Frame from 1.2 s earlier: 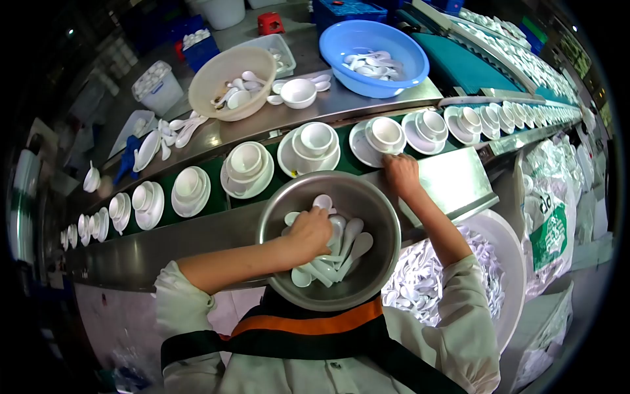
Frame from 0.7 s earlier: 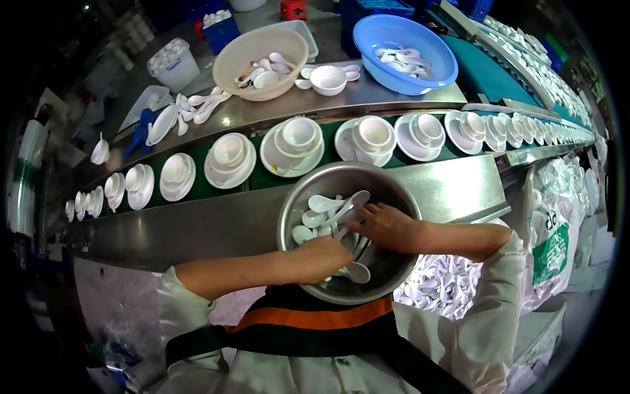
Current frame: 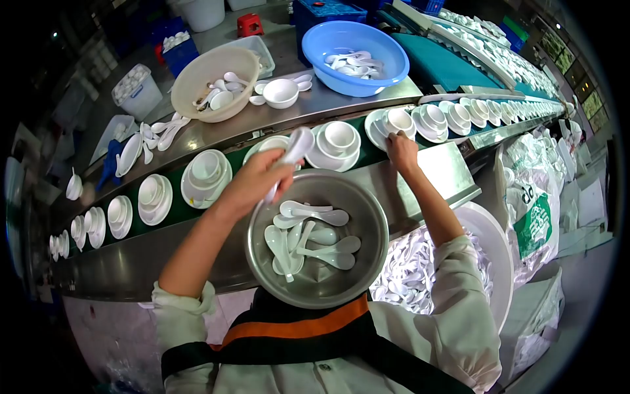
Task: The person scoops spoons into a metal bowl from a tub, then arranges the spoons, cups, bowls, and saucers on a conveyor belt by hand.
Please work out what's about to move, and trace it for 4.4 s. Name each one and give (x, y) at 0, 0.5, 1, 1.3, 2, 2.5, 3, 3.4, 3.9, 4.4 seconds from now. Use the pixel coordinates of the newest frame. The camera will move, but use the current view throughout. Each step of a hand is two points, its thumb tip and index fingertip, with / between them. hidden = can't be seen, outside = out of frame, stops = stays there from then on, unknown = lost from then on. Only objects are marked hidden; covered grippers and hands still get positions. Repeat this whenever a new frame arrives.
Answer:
white ceramic spoon: (290, 160) (264, 151) (226, 160) (234, 154) (278, 147) (325, 136) (338, 137) (313, 141) stops
white ceramic spoon: (384, 129) (355, 145) (355, 145) hidden hidden hidden hidden hidden hidden hidden
white ceramic spoon: (323, 216) (323, 216) (323, 216) (323, 216) (404, 125) (404, 148) (402, 137) (371, 125) stops
pair of white spoons: (332, 253) (332, 253) (332, 253) (332, 253) (332, 253) (332, 253) (332, 253) (332, 253) (356, 215) (380, 136)
bunch of white spoons: (285, 248) (285, 248) (285, 248) (285, 248) (285, 248) (285, 248) (285, 248) (285, 248) (306, 248) (334, 243)
left hand: (295, 171)/(303, 167) (269, 155)/(268, 157) (232, 165)/(228, 175) (239, 151)/(235, 150) (282, 142)/(281, 141) (326, 124)/(327, 132) (342, 127)/(334, 134) (300, 216)/(320, 204) (303, 245)/(305, 244) (319, 238)/(324, 234)
right hand: (388, 139)/(391, 140) (411, 136)/(414, 142) (386, 141)/(392, 144) (339, 167)/(344, 158) (395, 135)/(400, 135) (398, 137)/(398, 139) (404, 135)/(407, 140) (358, 208)/(359, 192) (380, 211)/(376, 208) (385, 140)/(389, 144)

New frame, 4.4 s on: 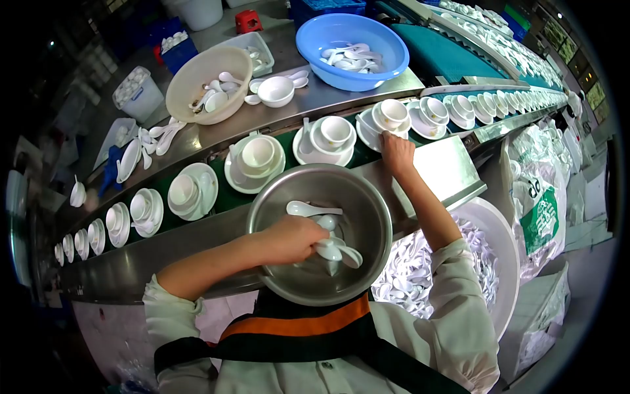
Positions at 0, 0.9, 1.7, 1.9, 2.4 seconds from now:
bunch of white spoons: (330, 248) (274, 140) (334, 141) (334, 140) (327, 133)
left hand: (312, 246)/(318, 242) (283, 147)/(279, 159) (347, 141)/(339, 149) (347, 143)/(340, 150) (345, 130)/(345, 136)
right hand: (384, 136)/(388, 140) (357, 140)/(359, 107) (382, 142)/(389, 144) (375, 144)/(385, 148) (396, 142)/(395, 143)

